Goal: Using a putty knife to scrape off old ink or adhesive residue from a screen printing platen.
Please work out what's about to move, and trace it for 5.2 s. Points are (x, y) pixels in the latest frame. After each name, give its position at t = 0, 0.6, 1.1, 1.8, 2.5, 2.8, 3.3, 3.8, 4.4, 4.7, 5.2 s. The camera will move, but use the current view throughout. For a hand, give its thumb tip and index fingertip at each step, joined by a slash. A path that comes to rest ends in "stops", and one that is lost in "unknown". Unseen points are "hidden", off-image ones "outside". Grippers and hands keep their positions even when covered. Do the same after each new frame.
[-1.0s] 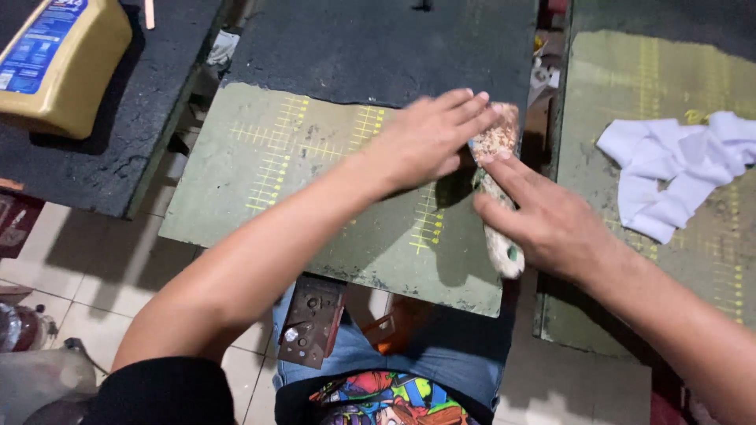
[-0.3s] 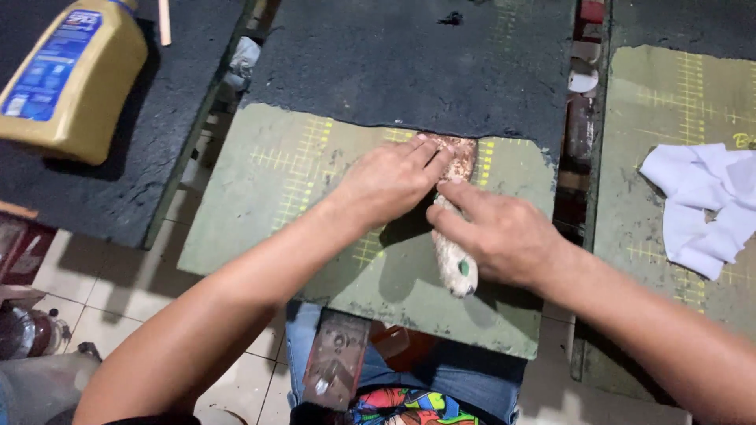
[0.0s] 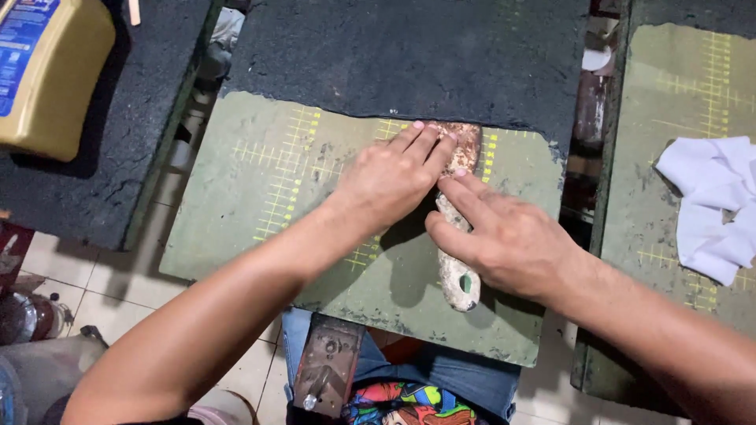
rusty putty knife with white handle: (456, 213) (436, 235) (431, 211) (387, 232) (389, 201) (380, 203) (348, 197) (347, 196) (340, 199) (317, 188) (315, 190)
left hand: (431, 160)/(450, 139) (411, 176)/(429, 161) (405, 156)/(426, 140) (361, 173)/(379, 154) (365, 155)/(379, 133) (364, 149)/(378, 132) (327, 149)/(345, 141) (333, 147)/(338, 133) (322, 146)/(332, 130) (300, 141)/(311, 140) (301, 132)/(312, 127)
right hand: (452, 232)/(430, 220) (433, 257)/(410, 240) (426, 231)/(407, 224) (351, 312)/(350, 236) (383, 222)/(377, 232) (378, 222)/(368, 237) (326, 225)/(324, 213) (337, 203)/(327, 213) (321, 228)/(308, 220) (296, 211)/(286, 203) (294, 214)/(290, 207)

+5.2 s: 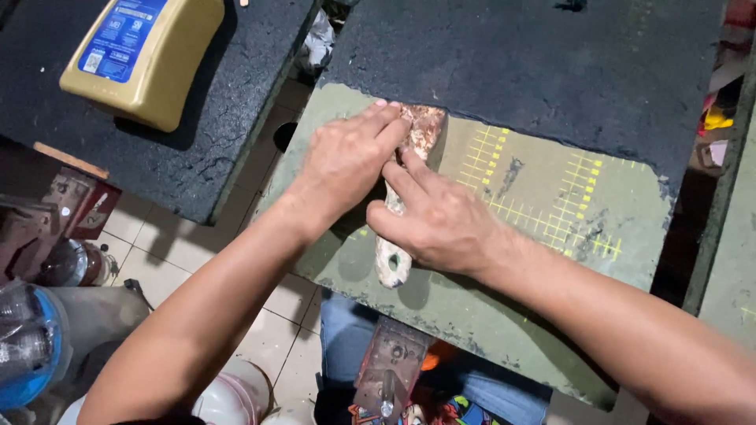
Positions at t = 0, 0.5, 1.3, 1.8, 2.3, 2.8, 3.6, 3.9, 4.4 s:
rusty putty knife with white handle: (403, 192) (391, 194) (355, 178) (333, 179) (325, 162) (323, 175) (309, 149) (307, 153) (300, 166)
left hand: (395, 132)/(405, 128) (385, 138)/(399, 125) (351, 130)/(361, 120) (327, 124)/(335, 123) (331, 122)/(341, 115) (324, 124)/(336, 111) (327, 109)/(336, 104) (328, 108)/(335, 99) (306, 125)/(311, 114)
right hand: (384, 215)/(378, 207) (372, 221)/(366, 213) (331, 196)/(329, 192) (312, 195)/(307, 189) (319, 164)/(303, 166) (298, 203)/(294, 198) (304, 140)/(285, 144) (284, 158)/(281, 153) (281, 175)/(271, 170)

